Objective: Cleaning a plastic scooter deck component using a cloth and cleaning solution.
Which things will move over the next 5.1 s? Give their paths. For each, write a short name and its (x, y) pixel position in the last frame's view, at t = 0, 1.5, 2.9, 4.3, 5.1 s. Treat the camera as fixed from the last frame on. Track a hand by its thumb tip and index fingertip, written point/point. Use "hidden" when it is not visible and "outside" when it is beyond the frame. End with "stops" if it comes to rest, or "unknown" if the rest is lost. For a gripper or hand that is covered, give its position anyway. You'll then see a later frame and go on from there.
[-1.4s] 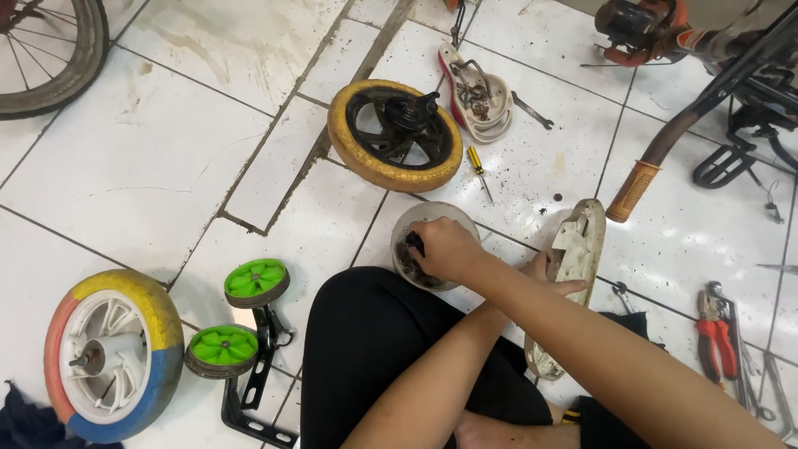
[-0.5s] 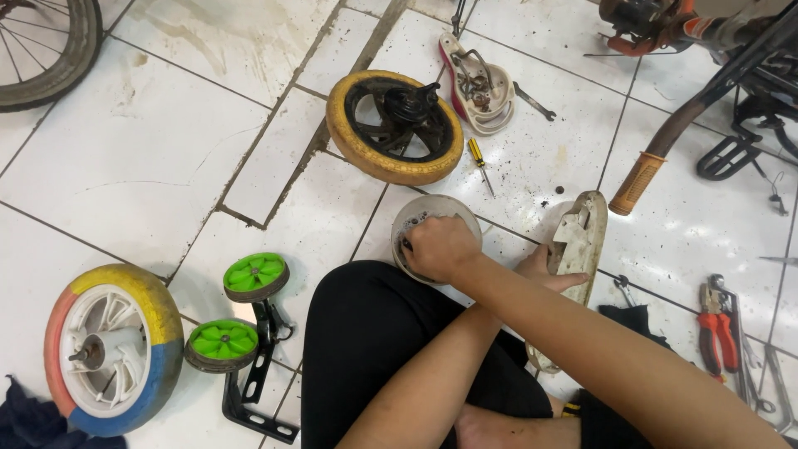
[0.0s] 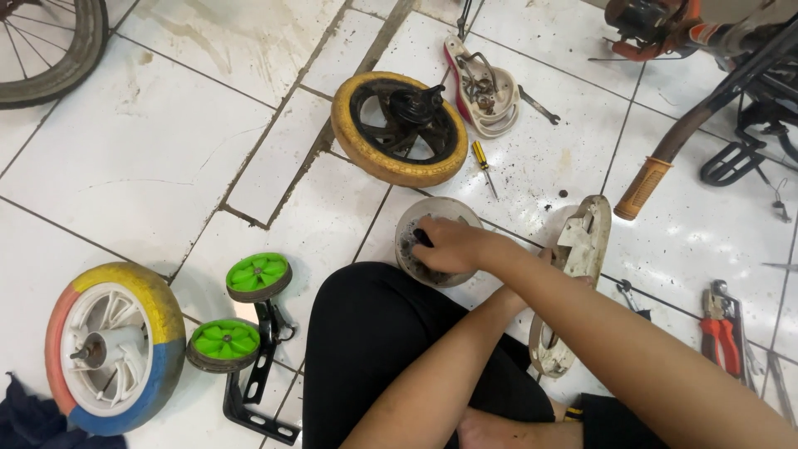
white plastic chain guard with blue printed face: (574, 274) (574, 274) (573, 275) (575, 277) (606, 284)
dirty yellow sponge: (421, 237) (416, 240) (420, 240) (428, 238) (505, 271)
left hand: (592, 284)/(552, 255) (594, 283)/(554, 254) (589, 282)/(552, 253) (585, 287)/(554, 257) (591, 273)/(582, 245)
right hand: (411, 245)/(423, 229) (411, 234)/(427, 247) (400, 234)/(407, 242) (408, 236)/(414, 246) (696, 252)/(638, 260)

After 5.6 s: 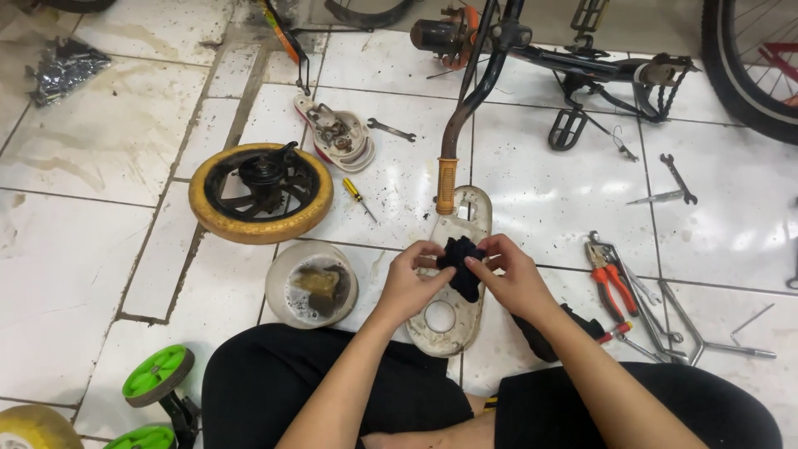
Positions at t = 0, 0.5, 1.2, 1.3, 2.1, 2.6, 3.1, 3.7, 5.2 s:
white plastic chain guard with blue printed face: (451, 272) (451, 272) (451, 272) (451, 272) (451, 272) (451, 272) (451, 272) (451, 272) (461, 254)
dark navy cloth: (463, 264) (471, 244) (462, 268) (463, 265) (436, 274) (453, 262) (453, 264) (499, 254) (459, 265)
left hand: (451, 270)/(442, 257) (411, 255)/(401, 248) (450, 262)/(443, 250) (442, 259)/(438, 255) (427, 249)/(429, 249) (457, 278)/(439, 263) (433, 255)/(445, 242) (421, 276)/(400, 268) (400, 248)/(412, 256)
right hand: (466, 260)/(477, 249) (510, 224)/(509, 237) (484, 233)/(482, 256) (489, 230)/(484, 252) (454, 264)/(451, 273) (485, 253)/(468, 249) (494, 232)/(484, 237) (536, 230)/(523, 219) (437, 284)/(437, 283)

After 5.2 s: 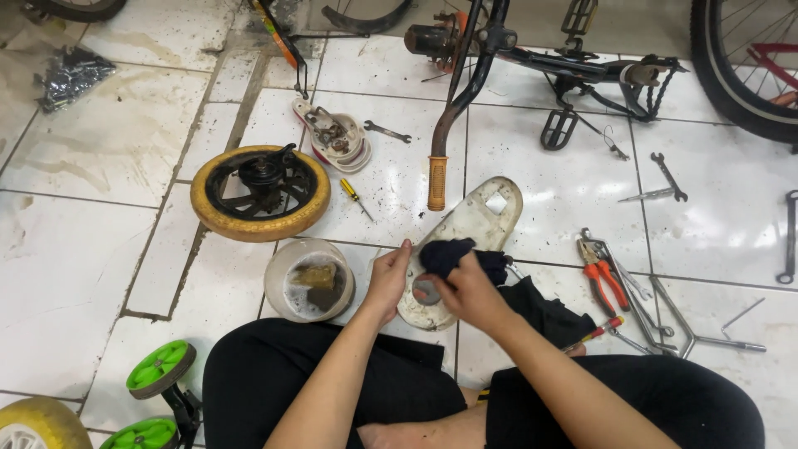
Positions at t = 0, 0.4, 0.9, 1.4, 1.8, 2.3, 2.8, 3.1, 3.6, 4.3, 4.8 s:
white plastic chain guard with blue printed face: (461, 249) (466, 252) (466, 245) (449, 223) (443, 218) (429, 208) (434, 212) (438, 225) (442, 232) (441, 230) (451, 230)
dark navy cloth: (459, 259) (468, 251) (449, 273) (431, 288) (433, 286) (432, 279) (433, 281) (446, 259) (454, 255) (441, 288) (443, 287)
left hand: (402, 244)/(413, 253) (415, 245)/(426, 254) (406, 239)/(418, 248) (391, 236)/(404, 244) (389, 234)/(399, 239) (378, 232)/(389, 234) (384, 232)/(393, 236) (399, 237)/(401, 240) (403, 241)/(403, 243) (396, 243)/(399, 247) (402, 244)/(403, 250)
right hand: (438, 278)/(438, 278) (446, 263)/(452, 267) (426, 283)/(426, 285) (415, 309)/(408, 311) (418, 309)/(420, 318) (414, 307)/(412, 307) (424, 308)/(428, 306) (450, 289)/(445, 282) (455, 288)/(452, 284) (416, 325)/(428, 326) (420, 326)/(423, 327)

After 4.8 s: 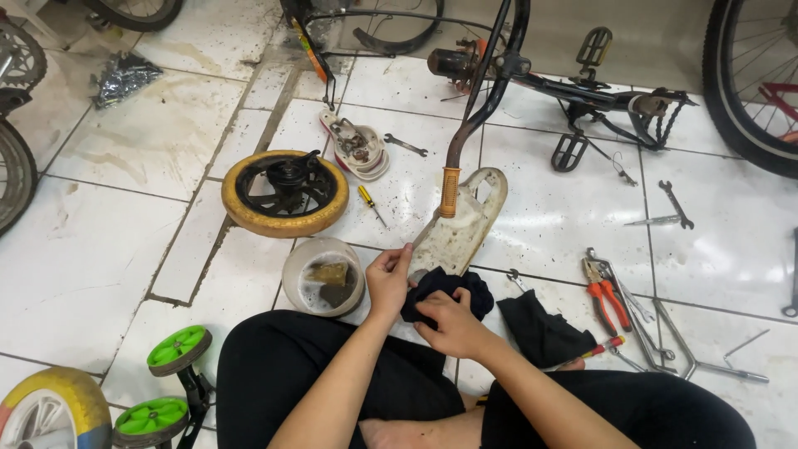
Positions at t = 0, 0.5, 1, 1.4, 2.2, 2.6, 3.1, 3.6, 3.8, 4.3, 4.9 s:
white plastic chain guard with blue printed face: (456, 237) (454, 235) (452, 234) (451, 238) (459, 241) (456, 241) (467, 262) (466, 262) (460, 254) (456, 260) (466, 271)
dark navy cloth: (446, 292) (449, 293) (449, 297) (456, 293) (456, 284) (502, 262) (486, 246) (505, 240) (469, 248) (487, 238) (524, 236)
left hand: (408, 248)/(409, 254) (404, 245)/(410, 254) (403, 243)/(407, 254) (400, 243)/(406, 257) (414, 246)/(419, 251) (412, 244)/(420, 253) (429, 254)/(432, 262) (426, 258)/(428, 266) (414, 255)/(418, 264) (416, 255)/(420, 262) (422, 262)/(426, 268)
right hand: (422, 328)/(425, 329) (432, 333)/(433, 325) (431, 331)/(428, 324) (446, 328)/(440, 321) (449, 293)/(437, 270) (517, 241)/(508, 227) (473, 250)/(471, 239) (484, 257)/(477, 238) (462, 271)/(449, 253) (475, 260)/(468, 239) (518, 234)/(536, 209)

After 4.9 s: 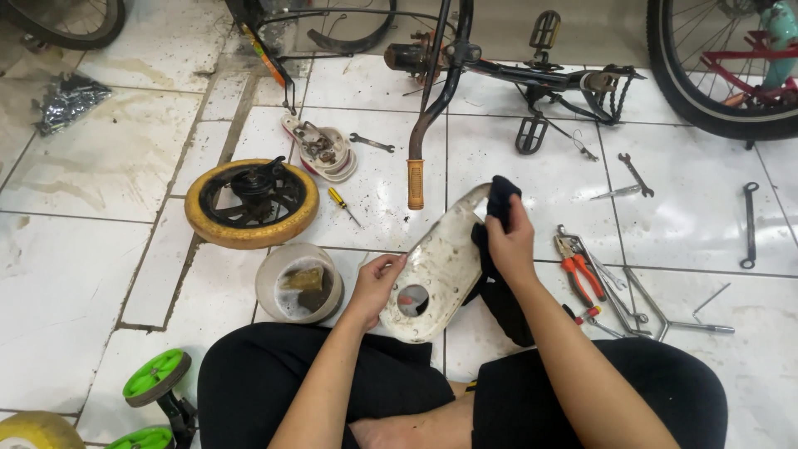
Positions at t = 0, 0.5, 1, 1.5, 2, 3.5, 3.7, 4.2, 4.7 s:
white plastic chain guard with blue printed face: (443, 264) (442, 268) (439, 266) (443, 274) (446, 276) (436, 280) (434, 276) (433, 265) (430, 259)
dark navy cloth: (495, 224) (498, 211) (479, 217) (502, 236) (504, 240) (494, 251) (488, 255) (467, 268) (467, 240)
left hand: (399, 259)/(403, 265) (400, 263)/(404, 267) (399, 263)/(402, 267) (406, 275)/(408, 274) (417, 279)/(415, 277) (407, 273)/(412, 280) (404, 270)/(410, 278) (401, 263)/(408, 270) (397, 259)/(404, 269)
right hand: (489, 223)/(504, 197) (478, 237)/(486, 209) (479, 239)/(474, 230) (501, 210)/(514, 211) (512, 208)/(514, 197) (499, 212)/(507, 221) (501, 222)/(502, 209) (469, 240)/(482, 225) (474, 222)/(477, 212)

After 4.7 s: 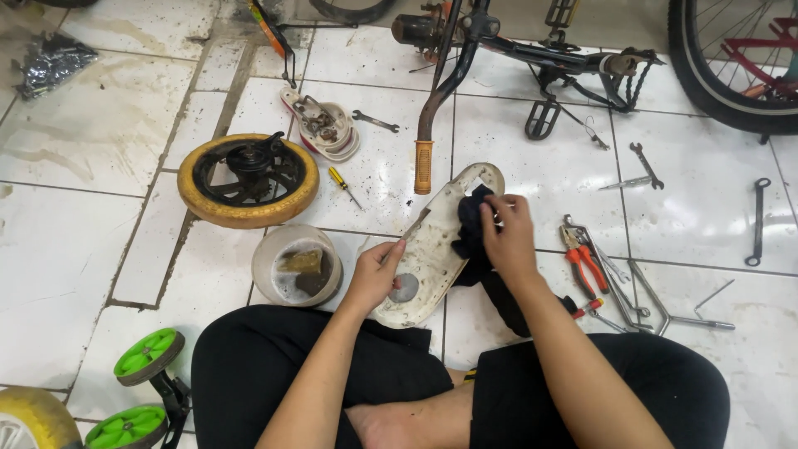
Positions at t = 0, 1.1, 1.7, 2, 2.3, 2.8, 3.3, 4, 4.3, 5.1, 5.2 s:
white plastic chain guard with blue printed face: (435, 246) (423, 230) (439, 235) (398, 210) (401, 214) (400, 209) (433, 220) (447, 228) (434, 229) (454, 246) (456, 247)
dark navy cloth: (474, 227) (448, 251) (431, 270) (426, 280) (443, 258) (466, 263) (475, 282) (509, 221) (553, 206) (438, 236) (443, 237)
left hand: (401, 245)/(408, 255) (385, 235)/(400, 247) (396, 244)/(409, 254) (363, 236)/(381, 241) (371, 233)/(387, 240) (360, 232)/(376, 235) (401, 241)/(388, 225) (395, 248)/(396, 236) (390, 251)/(378, 236) (428, 309)/(399, 246) (429, 310)/(399, 247)
right hand: (482, 208)/(486, 198) (436, 258)/(431, 239) (414, 284)/(399, 272) (407, 303)/(395, 299) (447, 257)/(438, 256) (487, 241)/(474, 238) (453, 236)/(459, 230) (534, 202)/(536, 173) (596, 194)/(584, 153) (449, 240)/(456, 210) (431, 258)/(435, 231)

